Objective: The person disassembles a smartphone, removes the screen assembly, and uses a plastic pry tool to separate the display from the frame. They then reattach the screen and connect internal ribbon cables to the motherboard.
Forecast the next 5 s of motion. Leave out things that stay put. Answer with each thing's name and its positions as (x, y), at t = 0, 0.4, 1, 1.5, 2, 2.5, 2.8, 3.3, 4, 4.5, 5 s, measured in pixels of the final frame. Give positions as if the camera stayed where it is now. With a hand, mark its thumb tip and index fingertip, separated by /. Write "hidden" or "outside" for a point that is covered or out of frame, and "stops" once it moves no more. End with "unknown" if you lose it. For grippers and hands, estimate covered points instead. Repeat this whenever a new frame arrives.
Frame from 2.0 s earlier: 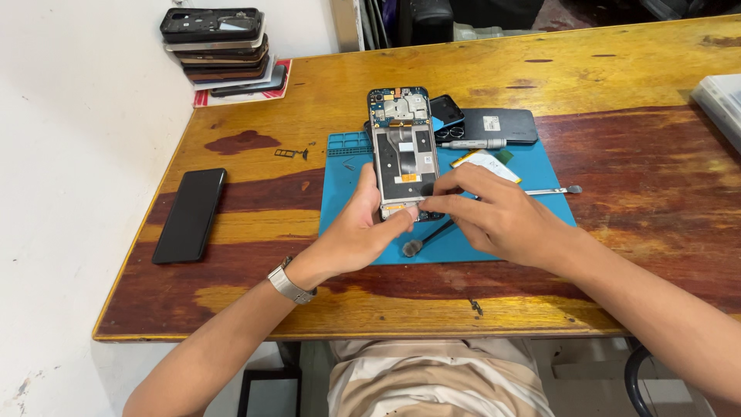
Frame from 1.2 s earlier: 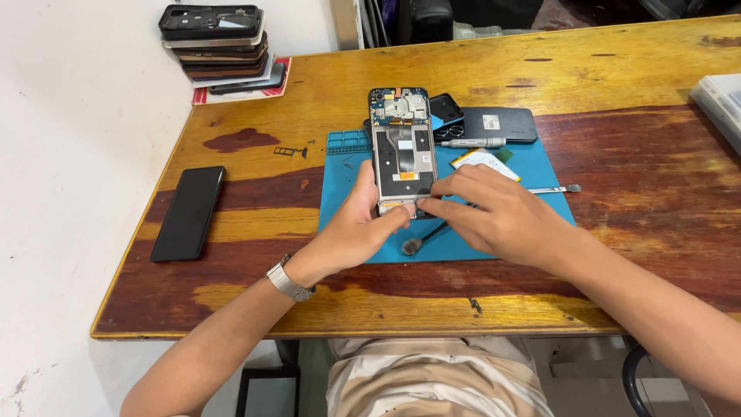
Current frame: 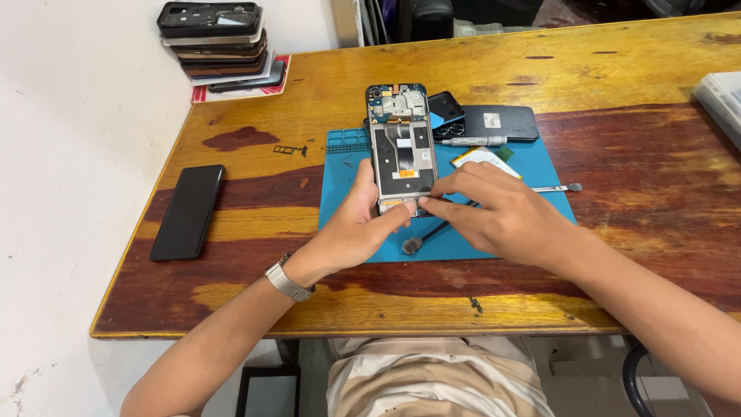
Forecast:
right hand: (451, 218)/(424, 203) (451, 222)/(432, 208) (449, 220)/(429, 202) (451, 220)/(430, 206) (450, 221)/(429, 203) (450, 220)/(429, 205) (450, 220)/(429, 205) (451, 220)/(428, 205) (439, 230)/(423, 209) (433, 227)/(425, 209) (434, 224)/(423, 206)

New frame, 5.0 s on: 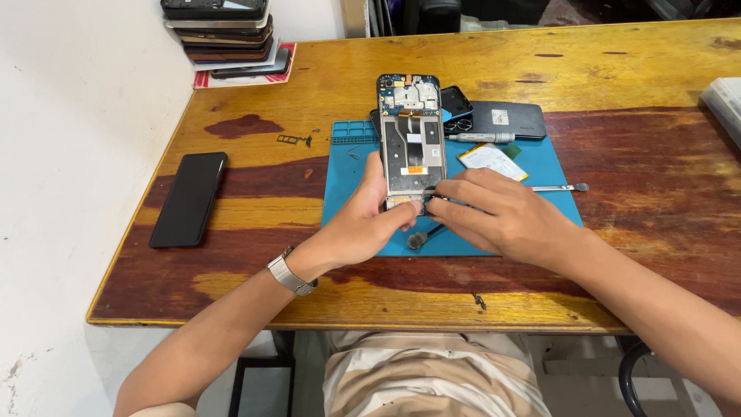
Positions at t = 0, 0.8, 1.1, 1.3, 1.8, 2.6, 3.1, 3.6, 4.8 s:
left hand: (418, 205)/(411, 164) (417, 202)/(410, 160) (417, 200)/(409, 166) (417, 199)/(409, 168) (416, 197)/(411, 163) (417, 196)/(409, 159) (418, 197)/(413, 159) (416, 195)/(411, 158) (420, 190)/(410, 152)
right hand: (443, 221)/(433, 202) (450, 217)/(433, 201) (449, 216)/(434, 200) (447, 213)/(435, 198) (443, 213)/(442, 195) (440, 214)/(440, 188) (450, 203)/(442, 186) (440, 212)/(443, 185) (439, 214)/(438, 189)

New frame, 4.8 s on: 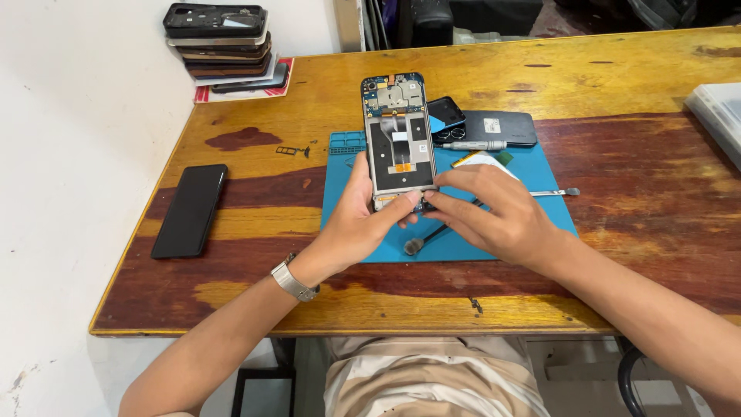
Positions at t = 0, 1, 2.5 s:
opened smartphone with exposed circuit boards: (398, 142) (407, 145) (409, 153)
right hand: (433, 217)/(432, 193) (439, 203)/(441, 205) (439, 197)/(443, 203)

